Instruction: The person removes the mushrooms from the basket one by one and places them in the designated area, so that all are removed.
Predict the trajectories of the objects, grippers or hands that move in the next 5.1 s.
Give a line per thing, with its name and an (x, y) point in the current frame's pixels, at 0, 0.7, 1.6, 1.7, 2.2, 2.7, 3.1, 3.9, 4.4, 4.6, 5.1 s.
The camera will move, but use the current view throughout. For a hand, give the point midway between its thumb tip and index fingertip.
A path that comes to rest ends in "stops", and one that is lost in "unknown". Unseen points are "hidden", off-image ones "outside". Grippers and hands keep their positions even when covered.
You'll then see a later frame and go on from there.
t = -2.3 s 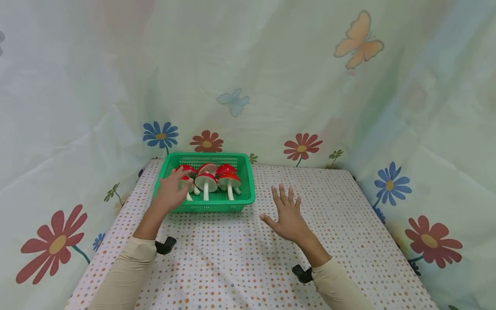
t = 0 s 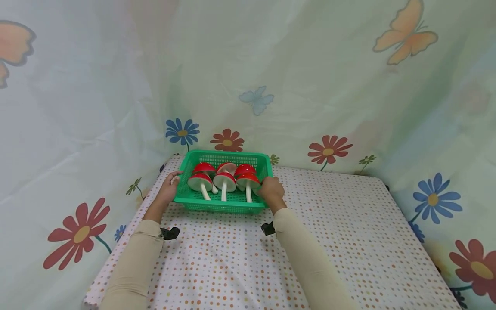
red-capped toy mushroom: (247, 183) (246, 182) (258, 170) (262, 167) (270, 165) (283, 163) (283, 175) stops
right hand: (272, 190) (269, 179) (282, 168) (286, 166) (294, 165) (306, 164) (305, 173) (297, 176) (250, 169) (245, 175) (247, 190)

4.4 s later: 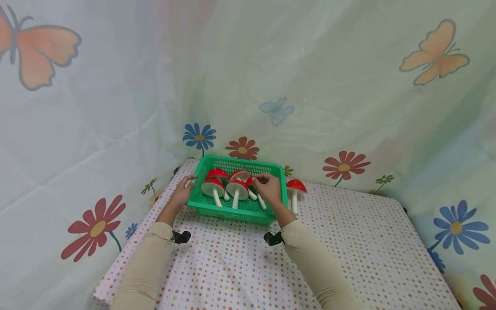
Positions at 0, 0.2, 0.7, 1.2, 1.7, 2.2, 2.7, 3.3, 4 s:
red-capped toy mushroom: (237, 190) (237, 190) (237, 190) (237, 190) (237, 190) (237, 189) (237, 189) (255, 171) (319, 183)
right hand: (264, 178) (258, 183) (259, 198) (259, 196) (257, 193) (256, 188) (257, 186) (278, 170) (342, 184)

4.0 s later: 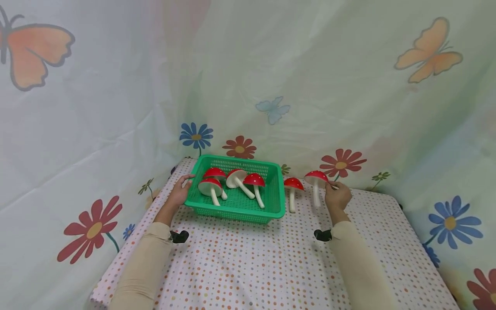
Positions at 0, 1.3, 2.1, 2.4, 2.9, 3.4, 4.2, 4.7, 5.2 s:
red-capped toy mushroom: (316, 181) (314, 191) stops
red-capped toy mushroom: (255, 184) (255, 184) (255, 184) (252, 183) (251, 182) (251, 181) (253, 179) (275, 168) (319, 168)
right hand: (339, 182) (333, 185) (272, 180) (271, 182) (268, 182) (270, 184) (274, 178) (299, 169) (344, 172)

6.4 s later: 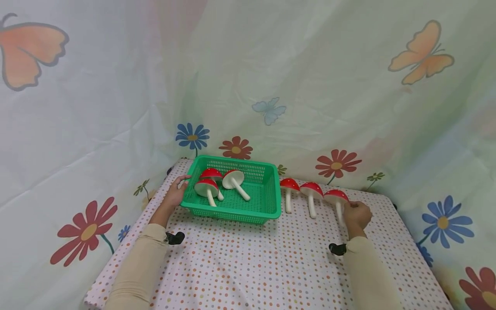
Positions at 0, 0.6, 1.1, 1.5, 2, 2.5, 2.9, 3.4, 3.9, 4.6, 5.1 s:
red-capped toy mushroom: (336, 200) (343, 200) (358, 204) (352, 213) (348, 211) (352, 213) (357, 214) (356, 214) (342, 201) (331, 195) (332, 195)
right hand: (361, 205) (364, 207) (371, 208) (379, 206) (366, 212) (372, 221) (381, 230) (379, 230) (363, 212) (348, 210) (349, 213)

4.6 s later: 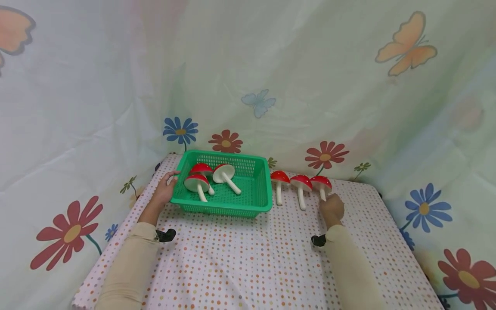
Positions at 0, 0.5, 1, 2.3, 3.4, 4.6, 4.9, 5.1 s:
red-capped toy mushroom: (198, 183) (198, 183) (198, 183) (198, 183) (200, 183) (278, 181) (288, 191) (288, 196)
right hand: (336, 201) (338, 204) (326, 176) (219, 187) (221, 179) (301, 180) (312, 192) (311, 198)

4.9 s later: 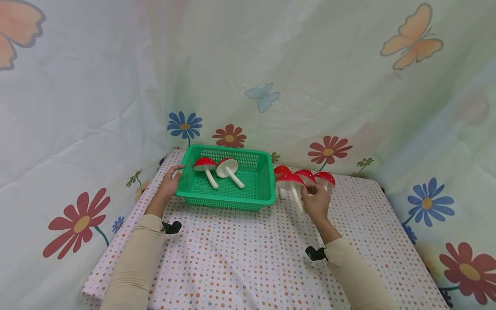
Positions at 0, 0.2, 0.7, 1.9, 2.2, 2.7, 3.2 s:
red-capped toy mushroom: (291, 185) (290, 190) (284, 198) (278, 211) stops
right hand: (315, 186) (314, 193) (306, 202) (307, 208) (306, 204) (302, 196) (266, 168)

